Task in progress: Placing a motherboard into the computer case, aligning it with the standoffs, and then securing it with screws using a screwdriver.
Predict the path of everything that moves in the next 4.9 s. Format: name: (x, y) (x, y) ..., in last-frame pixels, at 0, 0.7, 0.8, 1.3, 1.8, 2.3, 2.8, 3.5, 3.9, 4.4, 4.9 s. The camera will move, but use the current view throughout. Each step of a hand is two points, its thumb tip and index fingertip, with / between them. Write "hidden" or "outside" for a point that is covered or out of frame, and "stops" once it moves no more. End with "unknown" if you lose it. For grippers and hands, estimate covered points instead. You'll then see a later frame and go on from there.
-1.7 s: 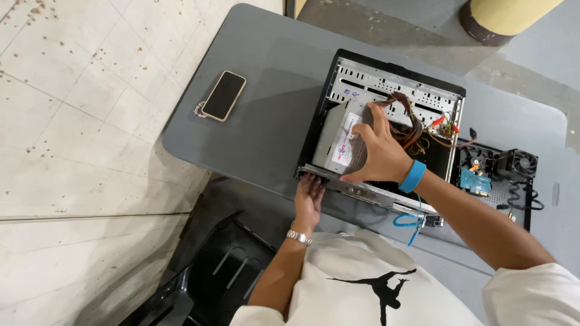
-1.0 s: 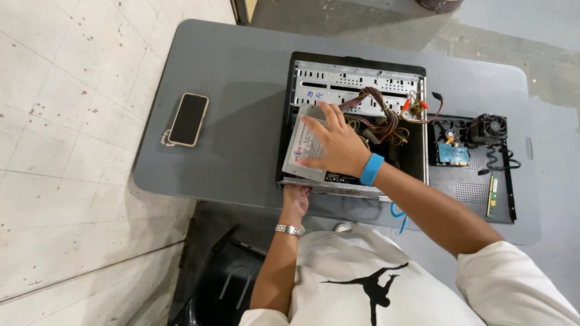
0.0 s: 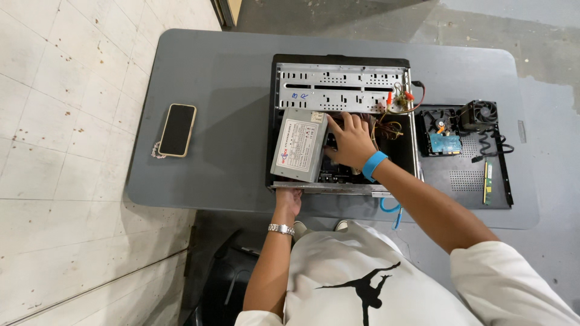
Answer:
gray power supply with cables: (300, 146) (298, 150) (299, 151) (290, 155) stops
left hand: (296, 179)/(295, 172) (281, 182)/(284, 177) (279, 184)/(283, 178) (278, 201)/(278, 196) (283, 196)/(268, 196) (285, 194)/(268, 186) (285, 192)/(267, 180) (286, 198)/(280, 195) (286, 199)/(285, 192) (286, 193)/(287, 195) (286, 192)/(286, 192)
right hand: (327, 153)/(327, 120) (310, 152)/(308, 121) (307, 154)/(307, 123) (306, 157)/(305, 134) (294, 145)/(304, 128) (301, 145)/(298, 128) (301, 142)/(298, 126) (304, 141)/(303, 124) (304, 138)/(302, 124) (304, 137)/(301, 126) (303, 134)/(301, 129)

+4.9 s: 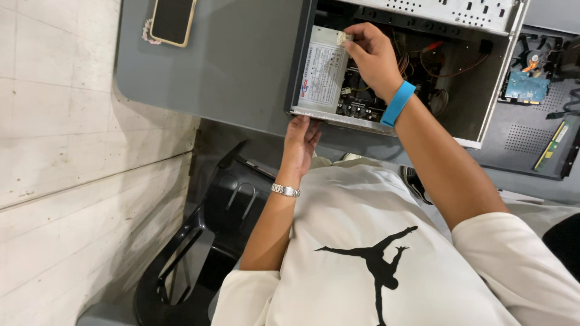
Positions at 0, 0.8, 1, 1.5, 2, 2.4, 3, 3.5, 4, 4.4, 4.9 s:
gray power supply with cables: (324, 72) (327, 71) (327, 71) (337, 74) stops
screwdriver with black and clear handle: hidden hidden hidden (500, 103) (500, 103) (531, 116) (546, 158) (543, 158) (553, 143) (551, 148) (555, 158)
small screw: hidden hidden hidden hidden hidden hidden hidden hidden outside (568, 82) (557, 108)
left hand: (308, 123)/(307, 121) (309, 123)/(305, 124) (308, 124)/(306, 121) (301, 141)/(304, 142) (493, 136)/(476, 142) (547, 35)/(539, 44) (489, 55)/(484, 58) (550, 55)/(544, 49) (578, 77)/outside (563, 89)/(565, 77) (558, 125)/(555, 108)
right hand: (347, 47)/(345, 39) (350, 44)/(348, 32) (350, 44)/(348, 33) (527, 81)/(522, 65) (496, 124)/(522, 115) (510, 145)/(523, 135) (521, 183)/(531, 181) (523, 185)/(526, 183) (536, 181)/(552, 173) (537, 184)/(557, 173) (550, 189)/(570, 175)

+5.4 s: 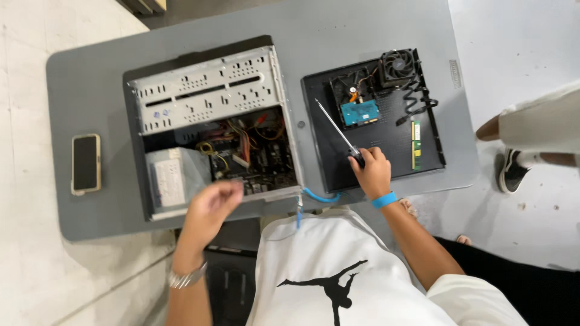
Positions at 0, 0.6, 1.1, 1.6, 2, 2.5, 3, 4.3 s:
gray power supply with cables: (175, 179) (175, 179) (175, 179) (183, 167) (184, 166) (183, 171) (184, 173) (181, 178)
screwdriver with black and clear handle: (343, 136) (321, 134) hidden hidden hidden hidden hidden hidden
left hand: (244, 203)/(243, 191) (157, 191)/(152, 167) (152, 186)/(163, 163) (172, 169)/(170, 147) (170, 162)/(170, 153) (164, 166)/(168, 146) (164, 163)/(169, 153) (171, 166)/(170, 168)
right hand: (351, 161)/(360, 155) (346, 167)/(355, 162) (258, 263)/(265, 257) (199, 213)/(196, 205) (193, 223)/(196, 208) unknown

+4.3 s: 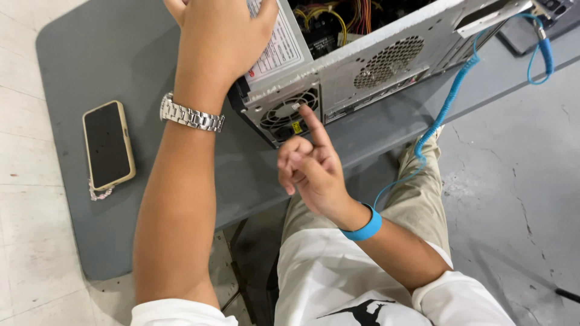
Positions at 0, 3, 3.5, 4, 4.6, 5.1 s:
gray power supply with cables: (272, 53) hidden (264, 63) (265, 59) (257, 57) (226, 58)
right hand: (293, 159)/(304, 111) (290, 171)/(303, 120) (361, 191)/(349, 170) (350, 199)/(340, 167) (295, 166)/(298, 109) (291, 159)/(289, 109)

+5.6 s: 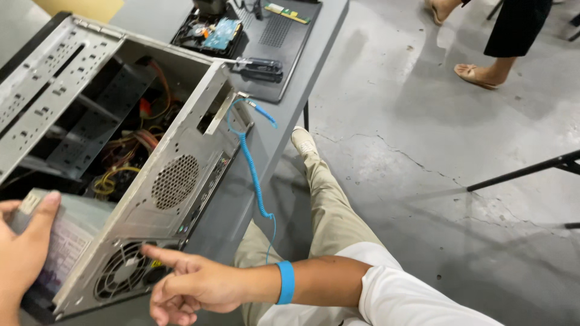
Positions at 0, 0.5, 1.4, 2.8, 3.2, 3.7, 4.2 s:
gray power supply with cables: (65, 240) (70, 243) (66, 241) (72, 242) (75, 240) (76, 241) (80, 241)
left hand: (53, 201)/(26, 214) (53, 198)/(30, 230) (69, 197)/(36, 236) (65, 206)/(34, 214) (67, 204)/(16, 202) (67, 204)/(26, 218) (74, 201)/(34, 232)
right hand: (162, 301)/(140, 252) (168, 292)/(150, 249) (169, 299)/(151, 248) (171, 304)/(153, 253) stops

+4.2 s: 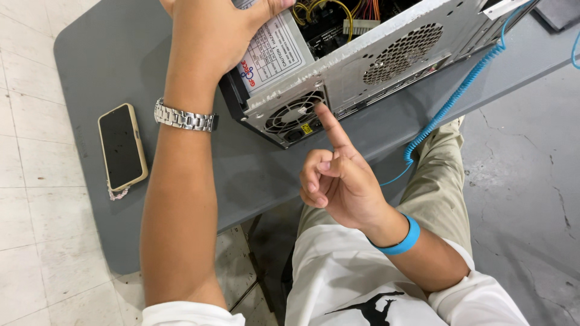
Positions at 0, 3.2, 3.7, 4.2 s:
gray power supply with cables: (272, 51) hidden hidden (284, 40)
screwdriver with black and clear handle: hidden (373, 212) (372, 220) (365, 228)
right hand: (318, 170)/(317, 109) (410, 278)/(404, 261) (406, 285)/(398, 266) (389, 323)/(375, 267)

